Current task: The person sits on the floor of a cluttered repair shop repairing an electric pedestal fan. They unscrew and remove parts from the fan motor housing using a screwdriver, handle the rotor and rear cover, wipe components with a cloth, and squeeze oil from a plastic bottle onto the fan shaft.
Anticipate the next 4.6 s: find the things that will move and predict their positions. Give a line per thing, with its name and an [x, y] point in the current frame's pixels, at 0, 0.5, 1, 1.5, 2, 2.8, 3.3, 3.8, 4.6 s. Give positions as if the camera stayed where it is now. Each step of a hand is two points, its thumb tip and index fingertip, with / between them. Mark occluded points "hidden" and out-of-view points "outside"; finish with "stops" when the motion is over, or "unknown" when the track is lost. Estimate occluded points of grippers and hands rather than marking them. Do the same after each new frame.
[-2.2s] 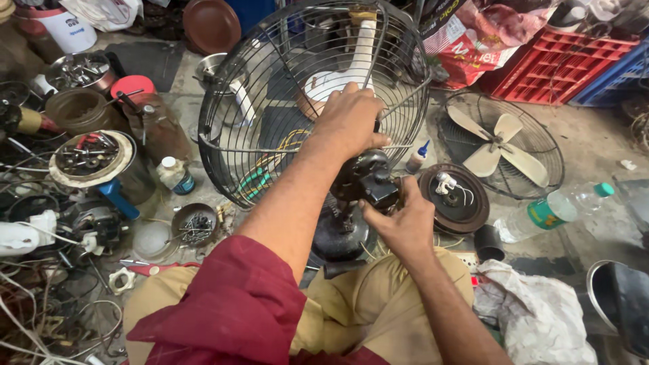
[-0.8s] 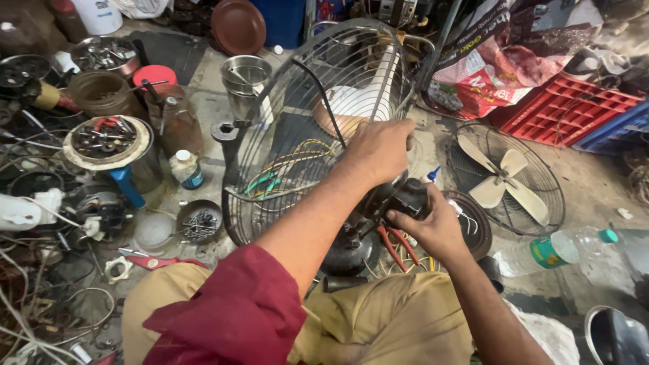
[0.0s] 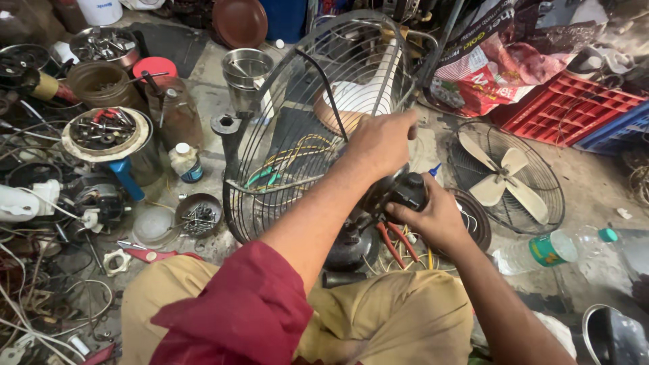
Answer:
black fan with wire guard: [330, 162] [330, 155] [335, 171] [342, 174] [346, 175] [361, 185] [363, 189] [365, 191] [369, 188]
round slotted motor end cover: hidden hidden hidden hidden hidden hidden [343, 185] [342, 189] [226, 148]
black rear motor cover with rotor: [404, 193] [400, 187] [402, 179] [403, 181] [403, 181] [416, 193] [415, 192] [417, 188] [420, 194]
small yellow screwdriver: hidden hidden hidden [368, 248] [356, 225] [360, 241] [444, 235] [439, 194] [447, 200]
left hand: [406, 139]/[413, 127] [396, 136]/[401, 125] [221, 83]/[225, 54] [329, 152]/[346, 155] [348, 148]/[359, 160] [352, 157]/[363, 160] [364, 217]/[355, 166] [362, 211]/[347, 169] [212, 157]/[234, 137]
right hand: [391, 210]/[408, 192] [384, 201]/[395, 181] [395, 189]/[417, 177] [367, 258]/[366, 236] [353, 238]/[346, 232] [369, 248]/[366, 241] [424, 234]/[429, 222] [416, 195]/[432, 171] [421, 207]/[432, 188]

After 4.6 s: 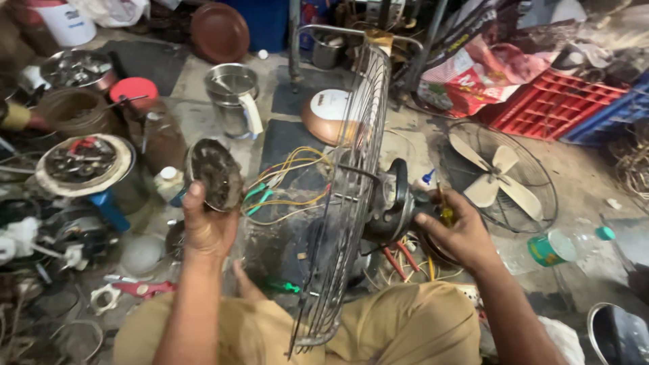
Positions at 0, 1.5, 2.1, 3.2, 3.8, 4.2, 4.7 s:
black fan with wire guard: [365, 201] [377, 186] [378, 187] [362, 196] [364, 206] stops
round slotted motor end cover: [215, 174] [256, 195] [249, 190] [247, 192] [265, 200] [268, 200] [272, 201]
black rear motor cover with rotor: [418, 205] [419, 213] [425, 217] hidden hidden hidden hidden
small yellow screwdriver: [445, 210] hidden [286, 324] [289, 258] [339, 248] [311, 238] [292, 233]
left hand: [200, 187]/[223, 161] [233, 176]/[263, 174] [227, 183]/[243, 177] [220, 178]/[253, 181] [244, 181]/[268, 189] [243, 181]/[271, 189] [248, 181]/[275, 193]
right hand: [420, 218]/[429, 198] [302, 291]/[308, 280] [290, 331]/[282, 312] [279, 276]/[287, 247] [328, 265]/[339, 249] [302, 236]/[314, 217] [289, 237]/[296, 220]

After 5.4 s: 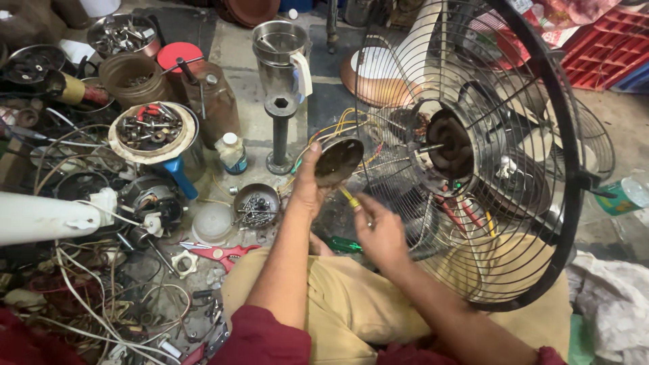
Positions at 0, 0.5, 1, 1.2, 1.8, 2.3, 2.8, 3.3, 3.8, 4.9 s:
round slotted motor end cover: [339, 161] [334, 154] [317, 150] [333, 156] [334, 161] [332, 157] [341, 159] [343, 162] [342, 161] [345, 169]
small yellow screwdriver: [350, 198] [357, 196] [373, 202] [369, 198] [340, 205] [342, 189] [356, 185] [359, 191] [358, 190] [343, 190]
left hand: [313, 141]/[337, 143] [347, 154]/[328, 135] [289, 133]/[312, 136] [303, 135]/[333, 140] [299, 140]/[336, 144] [295, 141]/[336, 145] [311, 139]/[343, 143] [311, 141]/[348, 149] [319, 141]/[348, 148] [314, 150]/[348, 154]
right hand: [354, 205]/[354, 190] [363, 197]/[352, 194] [368, 202]/[374, 184] [365, 199]/[368, 179] [346, 207]/[342, 189] [352, 207]/[350, 182] [362, 202]/[362, 182] [356, 201]/[361, 173] [358, 204]/[355, 183] [355, 221]/[350, 176]

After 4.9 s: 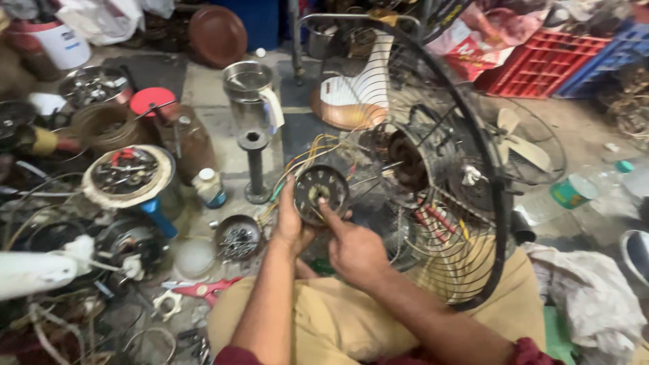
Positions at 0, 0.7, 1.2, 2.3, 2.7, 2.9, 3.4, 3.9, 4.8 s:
black fan with wire guard: [416, 170] [416, 170] [416, 170] [412, 166] [408, 170] [391, 167] [456, 149] [432, 142] [403, 146]
round slotted motor end cover: [320, 194] [308, 183] [313, 218] [306, 221] stops
black rear motor cover with rotor: hidden hidden hidden hidden [436, 148] [425, 151] [417, 152] [420, 167] [424, 173]
small yellow screwdriver: [320, 214] [350, 233] hidden [531, 279] [518, 287] [510, 291] [471, 190] [451, 166] [457, 174]
left hand: [289, 178]/[323, 179] [283, 172]/[306, 171] [312, 209]/[298, 208] [390, 173]/[388, 162] [390, 170]/[387, 162] [375, 172]/[367, 173] [450, 98]/[387, 16] [388, 94]/[365, 13] [367, 97]/[358, 19]
right hand: [335, 242]/[325, 199] [346, 252]/[346, 224] [495, 319]/[501, 324] [510, 274]/[499, 290] [503, 280]/[495, 293] [504, 283]/[483, 290] [458, 200]/[453, 180] [427, 180]/[424, 158] [429, 187]/[434, 166]

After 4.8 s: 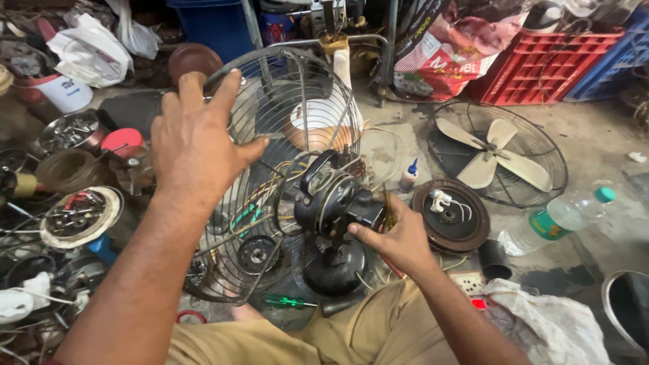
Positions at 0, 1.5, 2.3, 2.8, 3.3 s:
black rear motor cover with rotor: [359, 210] [368, 217] [350, 245] [338, 247] [352, 248]
small yellow screwdriver: [388, 213] [405, 231] [382, 286] hidden hidden
left hand: [261, 145]/[233, 74] [267, 144]/[241, 71] [344, 254]/[331, 244] [351, 256]/[326, 242] [327, 281]/[316, 244]
right hand: [354, 228]/[368, 203] [368, 243]/[388, 220] [345, 272]/[379, 249] [399, 248]/[397, 233] [379, 213]/[370, 207]

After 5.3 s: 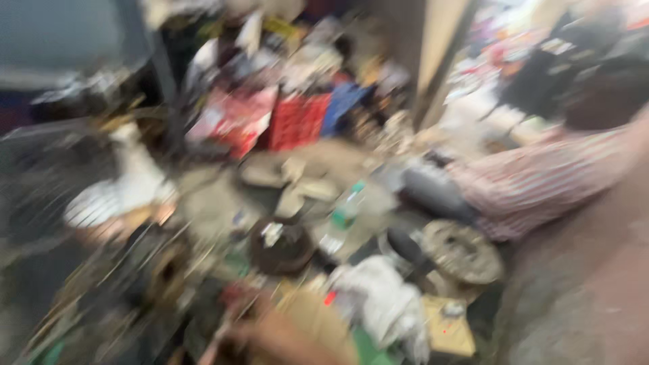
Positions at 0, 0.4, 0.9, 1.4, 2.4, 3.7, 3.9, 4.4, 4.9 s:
black rear motor cover with rotor: hidden [208, 342] [217, 336] [212, 342] [220, 336] [209, 342] stops
small yellow screwdriver: hidden [248, 364] [265, 325] hidden hidden hidden hidden hidden hidden
left hand: [199, 336]/[195, 327] [185, 362]/[188, 355] [188, 347]/[209, 341] [198, 356]/[198, 340] [189, 349]/[205, 341] [172, 347]/[195, 340] [172, 348]/[195, 340] [169, 348]/[196, 342] [166, 351]/[214, 351]
right hand: [226, 347]/[217, 293] [218, 330]/[224, 298] [236, 330]/[246, 288] [221, 337]/[222, 295] [247, 291]/[255, 299] [240, 296]/[258, 308] [236, 305]/[249, 310] [240, 309]/[244, 305] [234, 307]/[230, 302]

